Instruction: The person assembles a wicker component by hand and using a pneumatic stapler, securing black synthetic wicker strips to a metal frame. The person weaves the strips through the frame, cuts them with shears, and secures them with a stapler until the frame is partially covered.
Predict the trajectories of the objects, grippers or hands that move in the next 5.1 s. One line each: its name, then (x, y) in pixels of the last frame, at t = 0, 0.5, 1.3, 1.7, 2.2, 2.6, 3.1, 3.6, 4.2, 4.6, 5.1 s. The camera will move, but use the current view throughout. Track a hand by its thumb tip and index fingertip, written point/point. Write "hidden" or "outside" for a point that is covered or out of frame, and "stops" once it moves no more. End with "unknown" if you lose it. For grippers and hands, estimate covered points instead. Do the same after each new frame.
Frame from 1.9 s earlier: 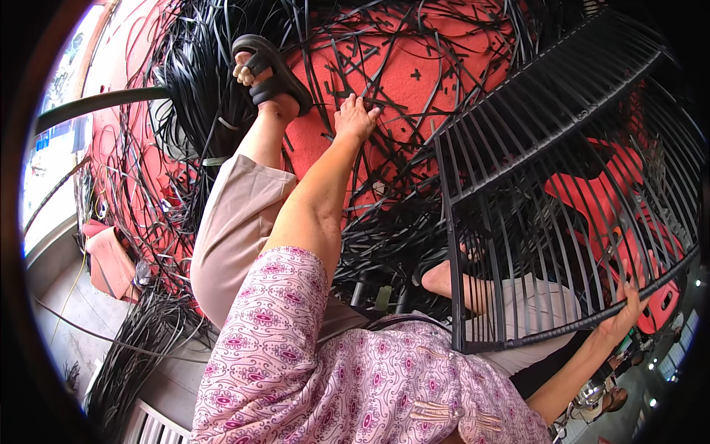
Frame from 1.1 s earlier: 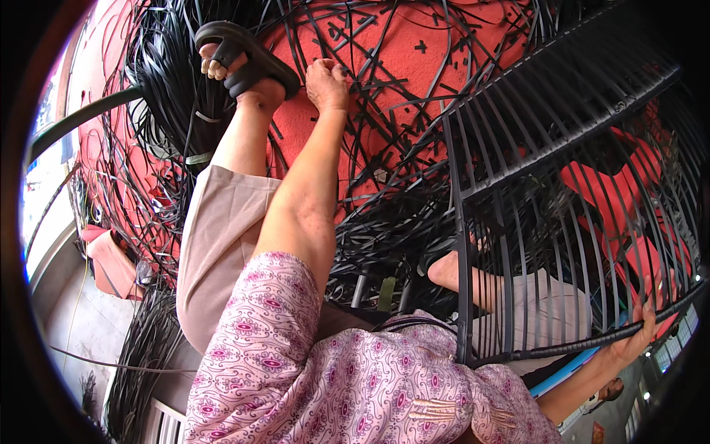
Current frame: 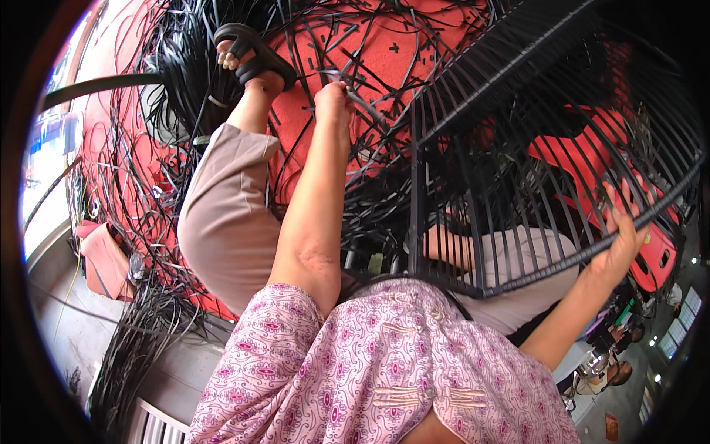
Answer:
black metal frame with woven wicker: (538, 150) (562, 92) (486, 143) (484, 156) (484, 163) (485, 161) (504, 160) (518, 163) (510, 180) (501, 180) (499, 183)
short black wicker strip: (353, 95) (381, 176) (173, 364) (329, 334) (341, 323) (348, 319) (358, 326) (381, 356) (431, 344) (427, 335) (428, 326)
left hand: (342, 82)/(346, 83) (367, 161)/(374, 161) (193, 397)/(183, 376) (336, 351)/(318, 348) (359, 335)/(343, 336) (358, 331)/(350, 327) (343, 340)/(334, 339) (373, 369)/(362, 369) (417, 360)/(418, 358) (424, 351)/(414, 359) (426, 348)/(409, 350)
right hand: (619, 207)/(643, 184) (602, 116)/(629, 82) (615, 116)/(632, 99) (609, 119)/(622, 105) (606, 121)/(623, 109) (605, 123)/(621, 110) (610, 139)/(621, 119) (615, 154)/(627, 135) (615, 160)/(628, 141) (612, 157)/(624, 139) (614, 163)/(627, 142)

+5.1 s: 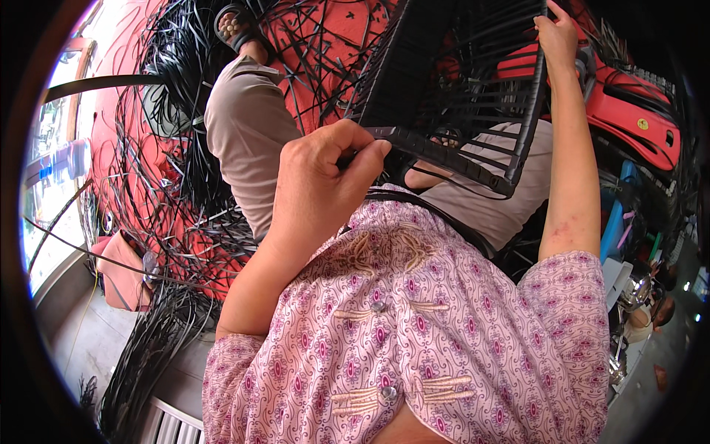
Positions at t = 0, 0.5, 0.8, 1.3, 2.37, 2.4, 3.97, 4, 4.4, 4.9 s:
black metal frame with woven wicker: (455, 78) (453, 79) (452, 78) (457, 82) (458, 87) (457, 87) (453, 89) (454, 90) (451, 93) (460, 87)
short black wicker strip: (377, 132) (381, 132) (381, 132) (403, 135) (421, 148) (421, 148) (420, 147) (421, 147) (409, 154) (424, 147)
left hand: (379, 151)/(364, 159) (384, 151)/(369, 158) (384, 147)/(365, 153) (399, 142)/(377, 143) (417, 151)/(398, 150) (417, 151)/(398, 151) (418, 145)/(394, 157) (419, 145)/(394, 156) (407, 144)/(399, 166) (419, 150)/(402, 159)
right hand: (544, 21)/(549, 3) (542, 15)/outside (540, 17)/outside (545, 22)/(552, 5) (551, 28)/(557, 13) (551, 28)/(557, 13) (549, 29)/(556, 13) (549, 29)/(555, 13) (549, 28)/(556, 13) (557, 33)/(566, 18)

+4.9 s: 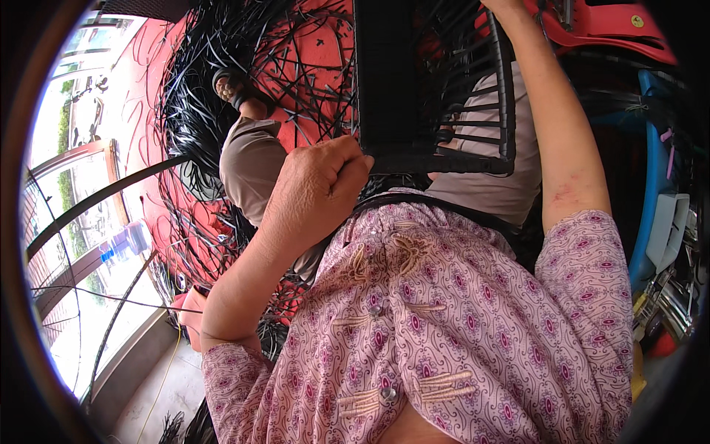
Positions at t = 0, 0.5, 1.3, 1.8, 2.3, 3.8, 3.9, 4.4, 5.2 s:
black metal frame with woven wicker: (424, 75) (406, 20) (389, 25) (386, 26) (391, 25) stops
short black wicker strip: (368, 162) (364, 164) (352, 185) (333, 183) (338, 186) stops
left hand: (363, 167)/(355, 180) (356, 168)/(371, 158) (359, 195)/(347, 173) (326, 187)/(320, 194) (335, 189)/(334, 201) (330, 186)/(327, 203) (330, 186)/(327, 203) stops

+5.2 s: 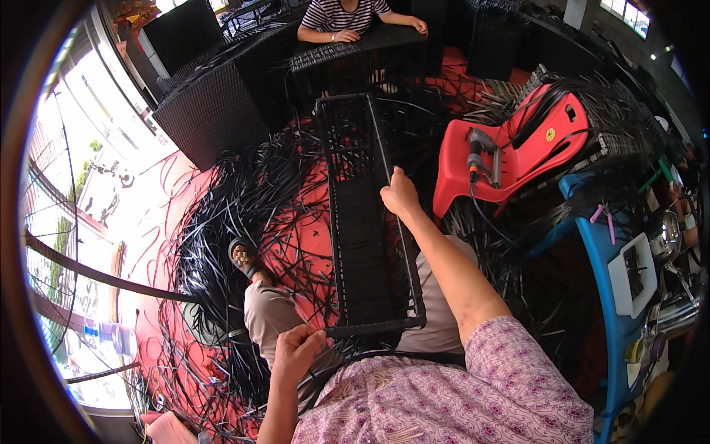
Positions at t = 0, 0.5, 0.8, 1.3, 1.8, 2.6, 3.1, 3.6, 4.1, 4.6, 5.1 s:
black metal frame with woven wicker: (368, 222) (361, 219) (361, 218) (369, 223) (368, 221) (364, 219) (366, 216) (370, 216) (366, 219) (352, 271) (356, 268)
right hand: (391, 187)/(396, 170) (430, 354)/(386, 340) (514, 440)/outside (545, 431)/(532, 437) (547, 423)/(525, 434) (539, 439)/(504, 425) (547, 432)/(505, 424) (569, 400)/(533, 404) (422, 337)/(410, 324) (364, 325)/(363, 315) (352, 334)/(349, 319)

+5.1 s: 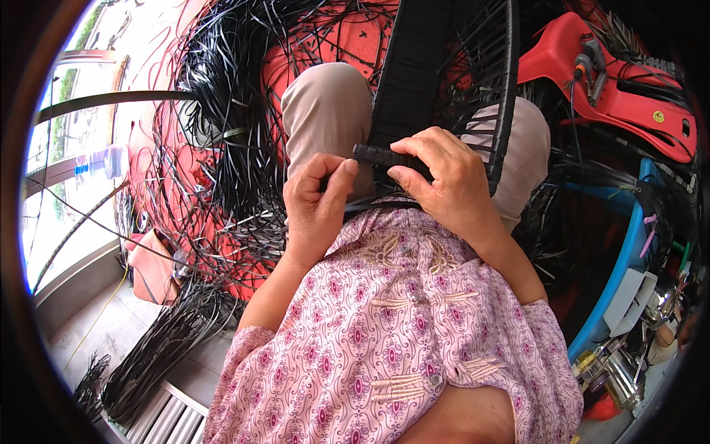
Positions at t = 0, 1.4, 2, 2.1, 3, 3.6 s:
black metal frame with woven wicker: (444, 83) (440, 85) (430, 79) stops
short black wicker strip: (355, 158) (365, 149) (347, 143) (344, 142) (319, 135) (317, 137)
left hand: (350, 163)/(352, 173) (363, 148)/(342, 154) (358, 115)/(355, 147) (347, 119)/(348, 145) (383, 206)/(371, 162) (369, 199)/(371, 172)
right hand: (397, 173)/(404, 149) (385, 171)/(387, 138) (383, 168)/(387, 125) (379, 164)/(388, 128) (380, 155)/(378, 138) (372, 155)/(377, 141)

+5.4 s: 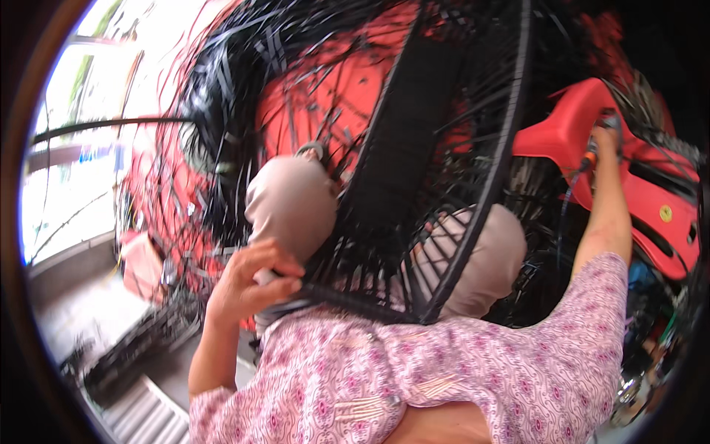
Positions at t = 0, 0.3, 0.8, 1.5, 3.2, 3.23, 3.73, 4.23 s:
black metal frame with woven wicker: (422, 178) (400, 219) (387, 232) (354, 207) (357, 211) (358, 213) (421, 184) (398, 223)
short black wicker strip: (297, 285) (311, 291) (317, 276) (323, 270) (324, 267) (325, 268) (323, 281) (321, 290)
gray pneumatic stapler: (601, 139) (623, 142) (493, 361) (376, 330) (401, 335) (428, 332) (615, 227) (591, 140)
left hand: (298, 287)/(297, 273) (302, 297)/(300, 286) (310, 274)/(310, 270) (314, 268)/(319, 261) (315, 267)/(321, 253) (316, 268)/(321, 255) (316, 284)/(307, 275) (318, 306)/(317, 281)
right hand: (595, 128)/(598, 133) (624, 129)/(628, 121) (493, 397)/(520, 322) (405, 380)/(409, 333) (423, 393)/(439, 316) (444, 394)/(466, 324) (613, 234)/(617, 206) (586, 126)/(594, 127)

